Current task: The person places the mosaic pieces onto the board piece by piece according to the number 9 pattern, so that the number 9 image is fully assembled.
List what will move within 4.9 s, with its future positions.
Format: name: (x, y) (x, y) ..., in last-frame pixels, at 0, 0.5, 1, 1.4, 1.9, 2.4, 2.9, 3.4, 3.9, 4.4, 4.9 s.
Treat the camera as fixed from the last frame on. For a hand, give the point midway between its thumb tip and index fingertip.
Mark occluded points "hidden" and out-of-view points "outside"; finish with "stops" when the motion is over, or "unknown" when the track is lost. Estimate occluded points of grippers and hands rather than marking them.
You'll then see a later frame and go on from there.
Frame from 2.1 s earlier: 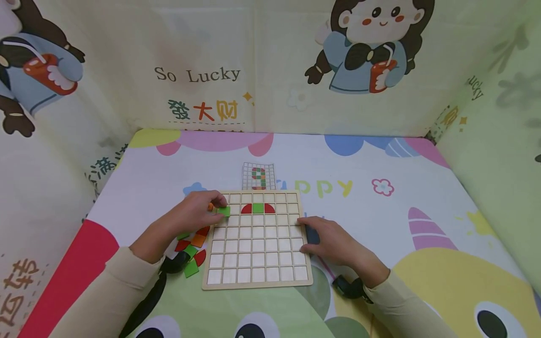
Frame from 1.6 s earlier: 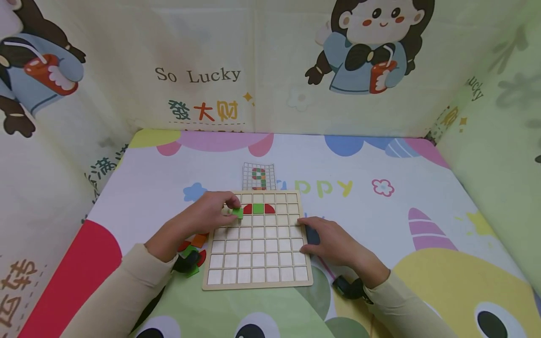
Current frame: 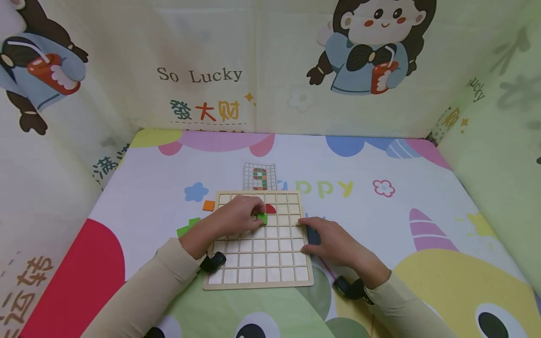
left hand: (263, 220) (265, 222) (267, 222) (271, 220) (273, 220) (273, 222) (272, 224) (251, 212) (221, 209) (202, 218) (193, 222)

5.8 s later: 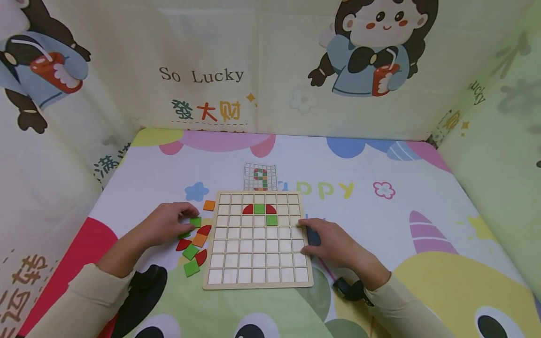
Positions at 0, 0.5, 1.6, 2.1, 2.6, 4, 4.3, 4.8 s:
green square tile: (195, 223) (197, 221) (214, 215) (226, 216) (237, 218) (245, 221) stops
left hand: (195, 225) (195, 224) (213, 216) (224, 217) (238, 218) (244, 221) stops

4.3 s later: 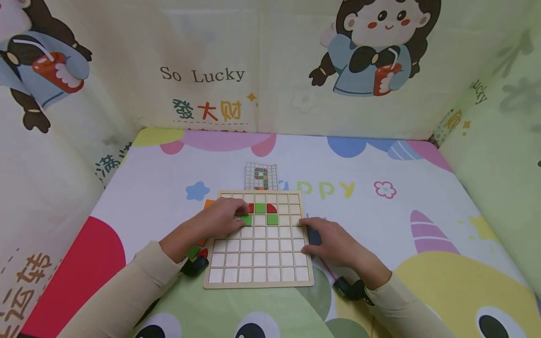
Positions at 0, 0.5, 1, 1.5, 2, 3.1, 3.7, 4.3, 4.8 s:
left hand: (245, 220) (247, 219) (248, 221) (244, 218) (226, 208) (206, 222) (210, 227) (206, 224) (205, 225)

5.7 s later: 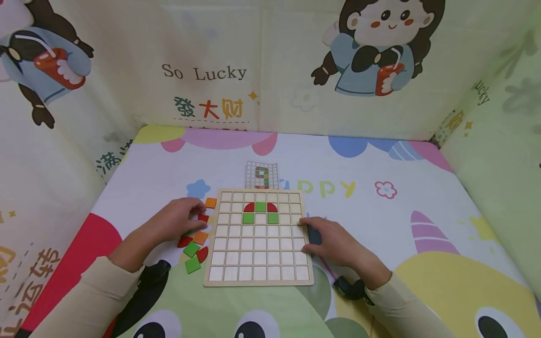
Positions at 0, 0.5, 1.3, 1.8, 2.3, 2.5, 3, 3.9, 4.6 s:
red quarter-circle tile: (203, 219) (203, 220) (208, 220) (218, 219) (231, 222) (236, 224) (241, 229) (244, 230) (247, 229)
left hand: (203, 223) (204, 224) (210, 223) (221, 223) (234, 227) (239, 228) (244, 233) stops

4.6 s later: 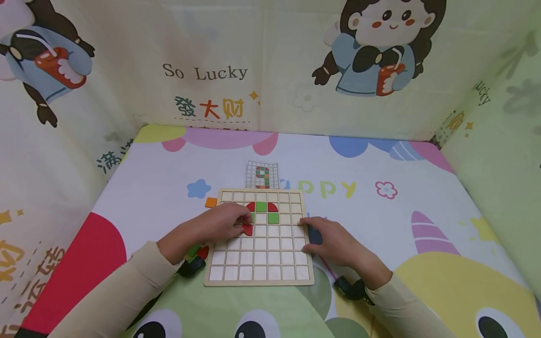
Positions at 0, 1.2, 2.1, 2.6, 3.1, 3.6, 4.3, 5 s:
left hand: (247, 231) (236, 221) (218, 207) (213, 203) (211, 205) (208, 205) (209, 203) (219, 202)

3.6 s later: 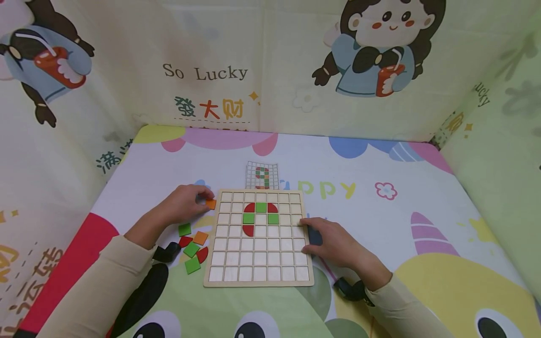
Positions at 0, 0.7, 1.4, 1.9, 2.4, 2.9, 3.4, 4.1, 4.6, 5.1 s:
orange square tile: (211, 204) (211, 202) (220, 202) (233, 206) (248, 210) (255, 218) (259, 222) (260, 228) stops
left hand: (208, 205) (209, 204) (219, 203) (232, 207) (246, 212) (254, 220) (259, 225) (261, 229) stops

